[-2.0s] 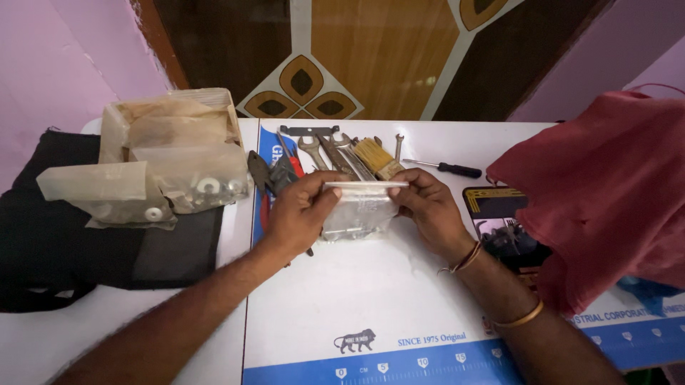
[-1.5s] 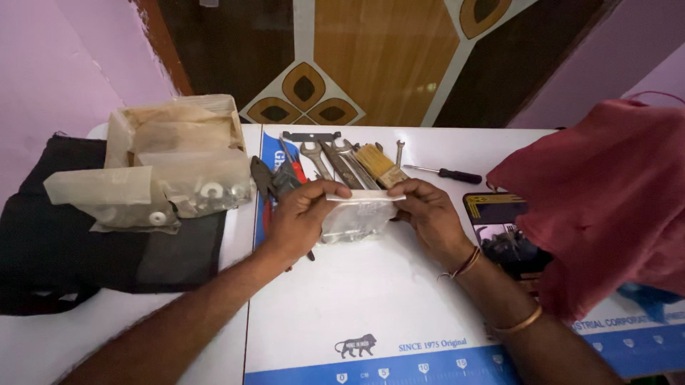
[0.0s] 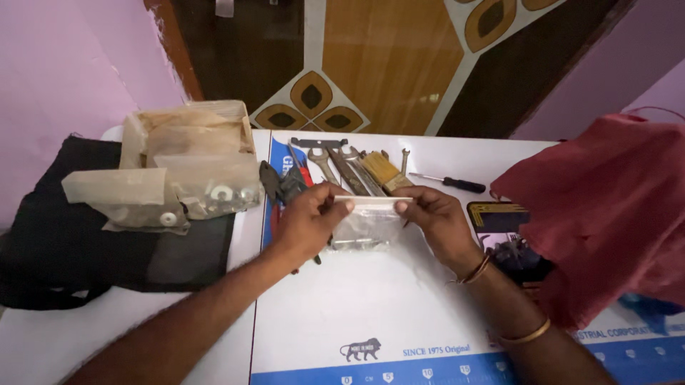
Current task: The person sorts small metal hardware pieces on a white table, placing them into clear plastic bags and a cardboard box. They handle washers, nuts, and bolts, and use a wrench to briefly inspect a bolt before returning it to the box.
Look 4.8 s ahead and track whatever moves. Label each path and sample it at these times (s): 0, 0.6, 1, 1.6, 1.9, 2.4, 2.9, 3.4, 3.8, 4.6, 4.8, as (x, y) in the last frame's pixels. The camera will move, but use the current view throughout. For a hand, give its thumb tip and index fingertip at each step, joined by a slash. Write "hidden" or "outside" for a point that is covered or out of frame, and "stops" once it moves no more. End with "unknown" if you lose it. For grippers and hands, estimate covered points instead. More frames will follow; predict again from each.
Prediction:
clear zip bag of small hardware: (367, 224) (369, 222) (374, 222) (399, 228) (392, 227) (380, 226) (366, 225) (364, 233) (374, 239) (370, 242) (371, 244)
left hand: (351, 206)/(348, 206) (362, 217)/(360, 208) (363, 222)/(366, 213) (374, 250)/(381, 222) (373, 235)/(377, 227) (373, 235)/(376, 226) (359, 219)/(360, 214) (360, 221)/(361, 216) (373, 224)/(375, 219) (353, 224)/(357, 216) (363, 233)/(367, 208)
right hand: (400, 206)/(393, 197) (399, 210)/(392, 204) (376, 182)/(371, 159) (206, 240)/(195, 184) (239, 125)/(246, 107) (262, 85)/(266, 86) (422, 171)/(418, 165) (398, 218)/(398, 219) (386, 227)/(384, 218) (388, 230)/(391, 228) (387, 232)/(389, 230)

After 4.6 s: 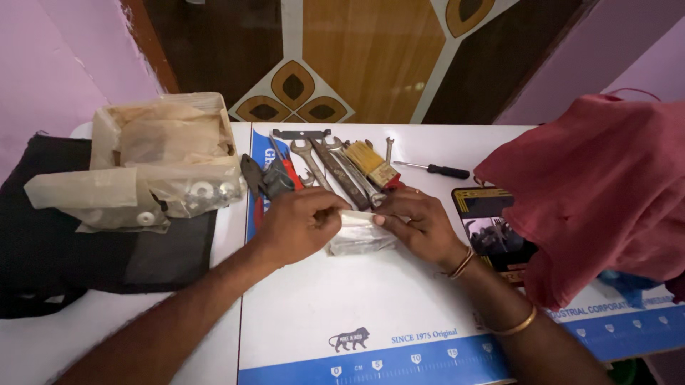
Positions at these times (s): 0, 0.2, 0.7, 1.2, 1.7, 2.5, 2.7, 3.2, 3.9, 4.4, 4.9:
left hand: (340, 216)/(344, 208) (350, 224)/(353, 199) (356, 222)/(351, 217) (349, 213)/(345, 212) (347, 213)/(350, 208) (348, 213)/(348, 209) (348, 216)/(345, 211) (349, 216)/(351, 208) (351, 216)/(355, 206) (353, 221)/(358, 212) (351, 221)/(357, 212)
right hand: (376, 220)/(379, 218) (374, 222)/(377, 220) (397, 211)/(401, 203) (400, 207)/(397, 191) (371, 218)/(377, 212) (371, 222)/(378, 218) (371, 223)/(377, 220) (369, 223)/(376, 223) (368, 226)/(373, 228) (367, 225)/(373, 232) (367, 229)/(367, 222)

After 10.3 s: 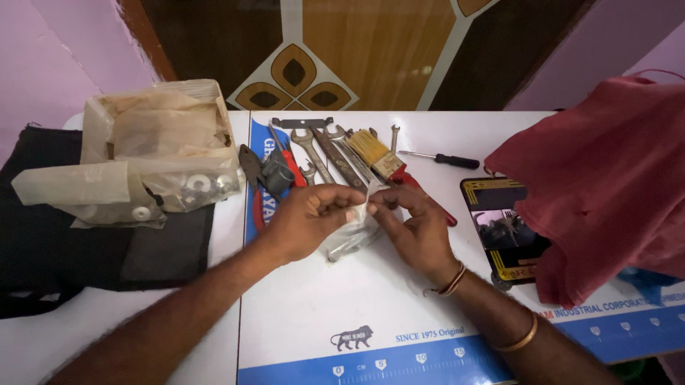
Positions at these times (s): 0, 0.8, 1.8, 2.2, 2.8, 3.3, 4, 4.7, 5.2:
left hand: (353, 214)/(360, 201) (356, 215)/(362, 204) (357, 216)/(363, 206) (356, 215)/(361, 205) (347, 210)/(356, 199) (354, 214)/(357, 199) (354, 212)/(359, 198) (351, 205)/(359, 196) (349, 200)/(354, 188)
right hand: (372, 211)/(373, 200) (373, 215)/(374, 208) (371, 217)/(372, 213) (375, 218)/(374, 215) (381, 214)/(379, 205) (381, 218)/(376, 212) (382, 215)/(371, 211) stops

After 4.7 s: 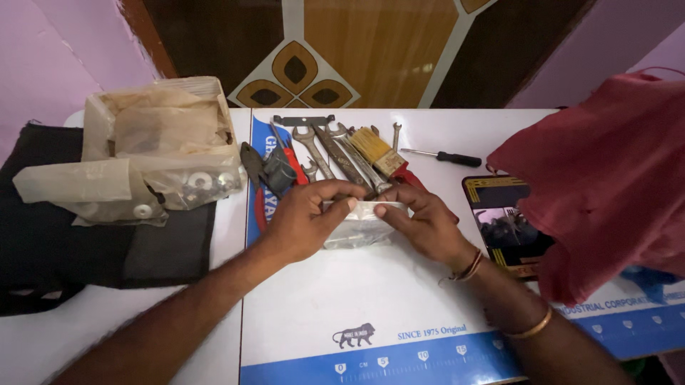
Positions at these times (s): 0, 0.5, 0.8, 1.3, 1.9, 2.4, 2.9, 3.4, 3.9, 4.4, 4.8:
clear zip bag of small hardware: (361, 225) (359, 221) (359, 220) (360, 219) (358, 217) (356, 217) (357, 218) (356, 216) (341, 190) (179, 207) (178, 210)
left hand: (352, 203)/(361, 194) (351, 198)/(356, 187) (352, 200)/(357, 190) (352, 207)/(357, 185) (348, 201)/(349, 190) (349, 200)/(349, 190) (349, 201)/(352, 188) (347, 198)/(353, 183) (326, 181)/(334, 167) (142, 198)/(141, 181) (143, 208)/(145, 177)
right hand: (378, 211)/(373, 210) (385, 204)/(373, 206) (379, 204)/(372, 204) (382, 204)/(376, 197) (385, 204)/(381, 183) (376, 216)/(373, 196) (377, 216)/(372, 200) (379, 212)/(377, 198) (411, 182)/(408, 163) (389, 202)/(384, 191) (400, 192)/(395, 181)

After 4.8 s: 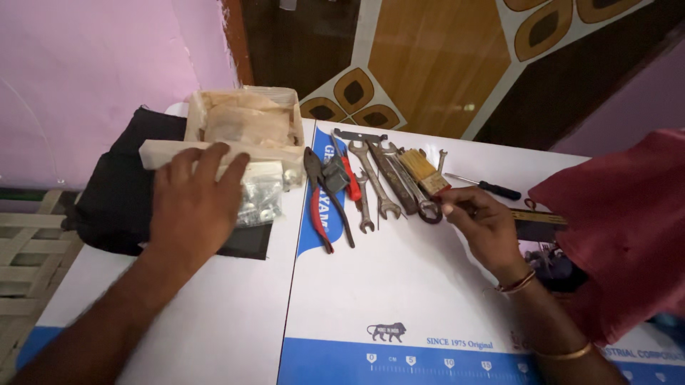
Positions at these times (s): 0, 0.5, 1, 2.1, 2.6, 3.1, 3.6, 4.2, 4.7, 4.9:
paintbrush with red handle: (433, 184) (433, 184) (433, 184) (462, 164) (405, 201) (434, 180) (462, 186) stops
large open-ended steel wrench: (374, 179) (374, 179) (374, 179) (374, 179) (374, 179) (374, 179) (380, 175) (362, 182) (345, 151) (362, 169)
left hand: (234, 185)/(241, 160) (324, 201)/(331, 170) (339, 182)/(338, 162) (350, 192)/(355, 148) (368, 195)/(392, 165) (369, 185)/(391, 165) (373, 222)/(396, 208) (356, 196)/(364, 194) (351, 158)/(363, 152) (366, 182)/(384, 173)
right hand: (446, 209)/(442, 198) (513, 185)/(516, 178) (480, 193)/(479, 187) (471, 198)/(474, 179) (429, 231)/(428, 204) (454, 211)/(452, 193) (424, 219)/(421, 203) (420, 217)/(434, 211) (403, 231)/(409, 200) (419, 222)/(418, 200)

